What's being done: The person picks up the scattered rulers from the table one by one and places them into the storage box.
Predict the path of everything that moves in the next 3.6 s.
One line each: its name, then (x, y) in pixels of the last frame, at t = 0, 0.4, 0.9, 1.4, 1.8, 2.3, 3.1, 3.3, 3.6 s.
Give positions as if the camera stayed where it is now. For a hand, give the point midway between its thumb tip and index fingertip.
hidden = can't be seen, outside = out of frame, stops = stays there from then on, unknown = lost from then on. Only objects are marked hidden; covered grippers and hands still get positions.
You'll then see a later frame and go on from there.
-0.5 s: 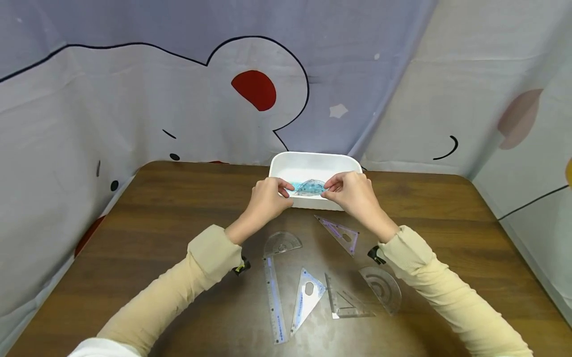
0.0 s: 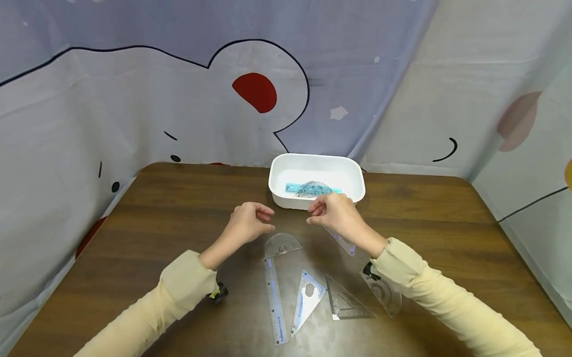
small clear protractor: (282, 244) (282, 244) (282, 244) (282, 244) (282, 244) (284, 246) (292, 218) (298, 204) (305, 185)
left hand: (272, 220) (261, 237) (263, 242) (267, 241) (269, 240) (271, 240) (279, 211) (284, 197) (292, 179)
right hand: (306, 216) (299, 232) (293, 241) (294, 243) (294, 242) (294, 238) (303, 213) (308, 200) (316, 182)

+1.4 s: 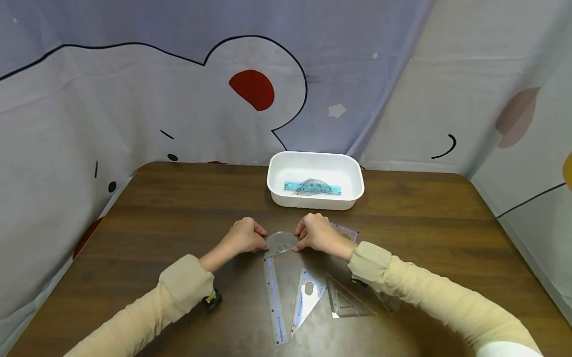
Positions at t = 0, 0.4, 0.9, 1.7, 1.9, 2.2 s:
small clear protractor: (281, 243) (281, 243) (283, 245) (291, 217) (296, 203) (303, 183)
left hand: (266, 240) (268, 239) (270, 239) (277, 210) (283, 196) (290, 178)
right hand: (292, 242) (293, 241) (293, 237) (301, 211) (307, 199) (314, 180)

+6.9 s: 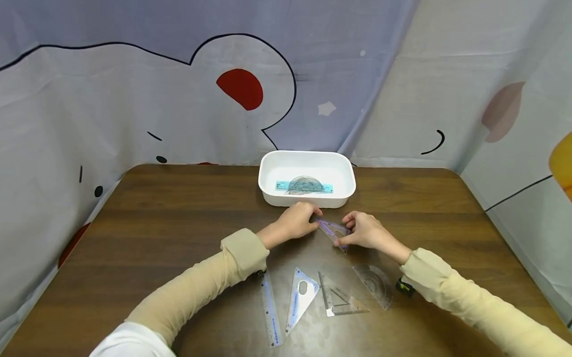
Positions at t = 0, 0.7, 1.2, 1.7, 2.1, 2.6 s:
purple set square: (335, 233) (335, 234) (335, 233) (334, 232) (333, 214) (319, 180)
left hand: (316, 218) (314, 221) (311, 227) (308, 232) (306, 218) (298, 181)
right hand: (335, 231) (338, 236) (339, 237) (339, 237) (341, 215) (331, 178)

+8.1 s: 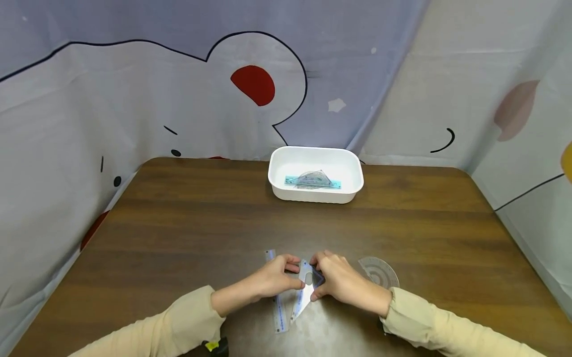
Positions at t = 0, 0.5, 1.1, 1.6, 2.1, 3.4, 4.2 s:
clear set square with blue markings: (306, 288) (305, 287) (305, 286) (304, 287) (306, 283) (316, 229) (315, 165)
left hand: (300, 272) (302, 270) (299, 265) (302, 267) (297, 262) (302, 230) (299, 163)
right hand: (308, 279) (308, 279) (307, 279) (307, 278) (308, 278) (323, 224) (321, 162)

